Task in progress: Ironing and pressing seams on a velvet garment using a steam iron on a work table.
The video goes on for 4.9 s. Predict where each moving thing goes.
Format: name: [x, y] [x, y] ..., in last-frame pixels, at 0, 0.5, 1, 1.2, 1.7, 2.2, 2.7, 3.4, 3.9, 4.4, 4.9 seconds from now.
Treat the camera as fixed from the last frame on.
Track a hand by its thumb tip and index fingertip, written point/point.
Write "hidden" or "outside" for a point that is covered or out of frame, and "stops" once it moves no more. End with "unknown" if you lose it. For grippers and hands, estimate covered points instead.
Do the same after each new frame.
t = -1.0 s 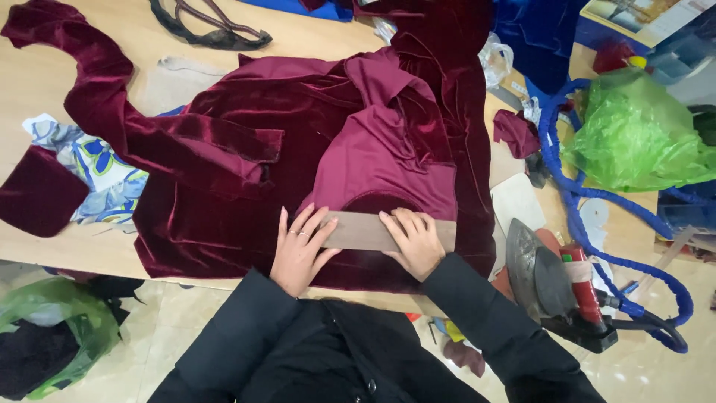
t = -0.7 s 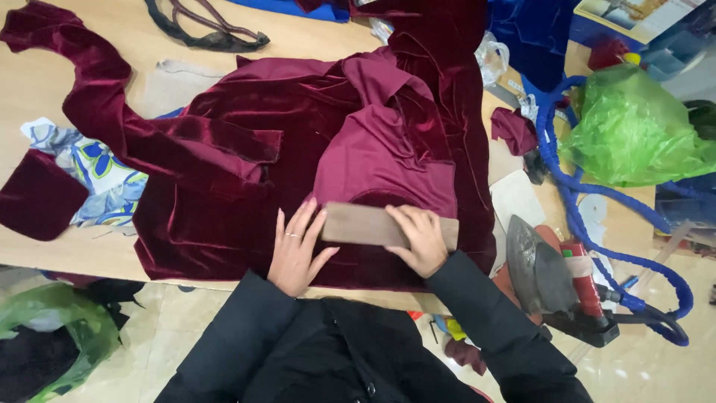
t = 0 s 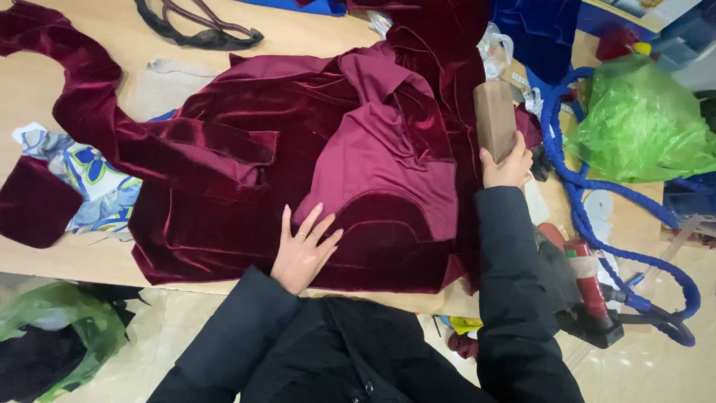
wooden pressing block: [496, 129] [500, 147] stops
burgundy velvet garment piece with pink underside: [380, 159] [380, 159] [386, 159] [388, 158] [391, 155] [396, 148] [390, 143] [361, 167] stops
left hand: [337, 243]/[342, 231] [331, 236]/[335, 223] [339, 227]/[341, 223] [340, 221]/[343, 215] [348, 189]/[348, 187] [364, 149]/[366, 147] [354, 172]/[354, 157] [311, 187]/[311, 173] [298, 178]/[296, 166] [392, 209]/[393, 200] [387, 220]/[388, 220]
right hand: [480, 152]/[516, 132] [416, 242]/[413, 223] [432, 235]/[429, 223] [424, 245]/[423, 226] [428, 233]/[423, 223] [419, 238]/[428, 208] [466, 192]/[458, 192] [418, 206]/[410, 203] [405, 200]/[404, 188] [409, 195]/[403, 198] [410, 196]/[408, 209]

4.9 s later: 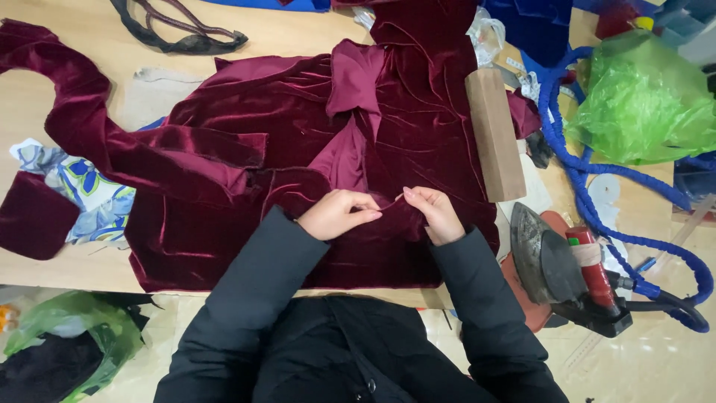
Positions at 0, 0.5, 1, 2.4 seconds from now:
burgundy velvet garment piece with pink underside: [347, 161] [350, 156] [352, 150] [66, 58]
left hand: [380, 216]/[382, 217] [325, 173]/[325, 169] [317, 145]/[320, 144] outside
right hand: [405, 191]/[403, 204] [417, 178]/[415, 188] [422, 174]/[418, 180] [421, 100]/[432, 74]

